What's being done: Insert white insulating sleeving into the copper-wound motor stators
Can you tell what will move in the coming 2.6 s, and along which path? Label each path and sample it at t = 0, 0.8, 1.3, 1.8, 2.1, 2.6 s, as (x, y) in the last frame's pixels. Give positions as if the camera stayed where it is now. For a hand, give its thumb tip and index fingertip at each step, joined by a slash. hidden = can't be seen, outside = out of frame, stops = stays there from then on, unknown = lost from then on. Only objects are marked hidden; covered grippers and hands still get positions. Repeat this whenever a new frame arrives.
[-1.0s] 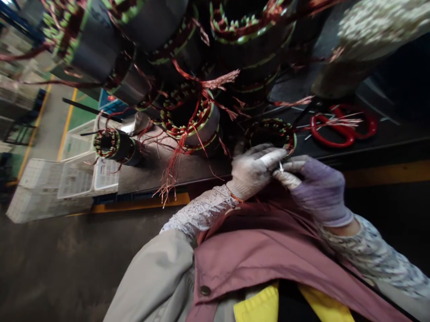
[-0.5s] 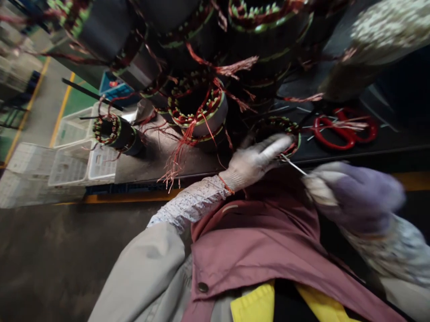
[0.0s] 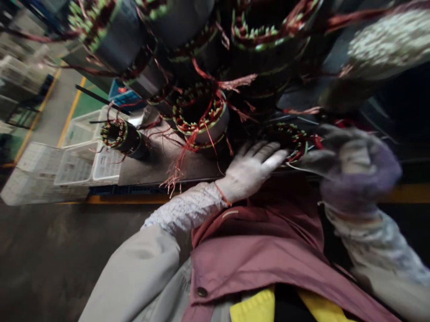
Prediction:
white insulating sleeve: hidden hidden hidden (335, 155) (298, 185) (302, 186)
left hand: (269, 169)/(283, 149) (266, 164)/(273, 161) (276, 166)/(281, 163) (278, 164)/(291, 153) (277, 162)/(293, 143) (285, 160)/(295, 146)

